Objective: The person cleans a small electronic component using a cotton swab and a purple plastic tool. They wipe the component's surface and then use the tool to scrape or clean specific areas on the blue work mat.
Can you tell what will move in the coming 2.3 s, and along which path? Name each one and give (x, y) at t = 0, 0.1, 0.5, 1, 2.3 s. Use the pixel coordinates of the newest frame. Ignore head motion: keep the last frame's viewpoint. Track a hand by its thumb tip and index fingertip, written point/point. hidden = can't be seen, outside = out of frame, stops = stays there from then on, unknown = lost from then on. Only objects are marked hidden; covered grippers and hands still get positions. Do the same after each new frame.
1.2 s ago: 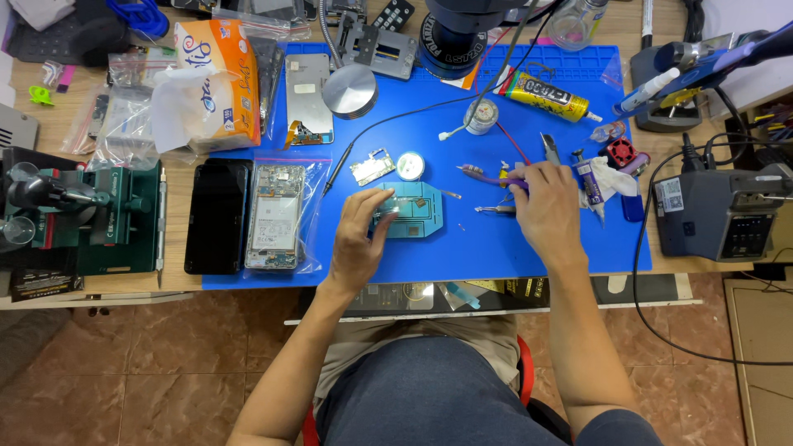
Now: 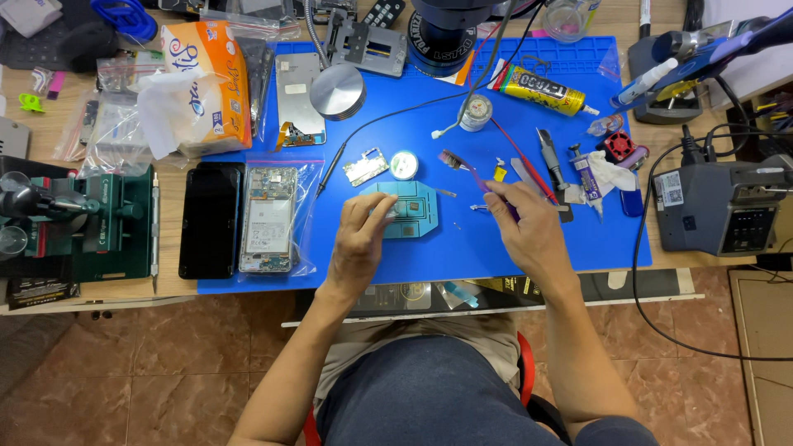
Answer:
purple toothbrush: (481, 183) (477, 188) (470, 196) (462, 217) (445, 225)
left hand: (389, 217)/(396, 196) (389, 216)/(398, 196) (389, 218)/(398, 199) (378, 213)/(380, 190) (378, 212)/(377, 188)
right hand: (487, 191)/(482, 186) (486, 194)/(482, 190) (481, 201)/(475, 196) (469, 220)/(471, 221) (449, 229)/(454, 232)

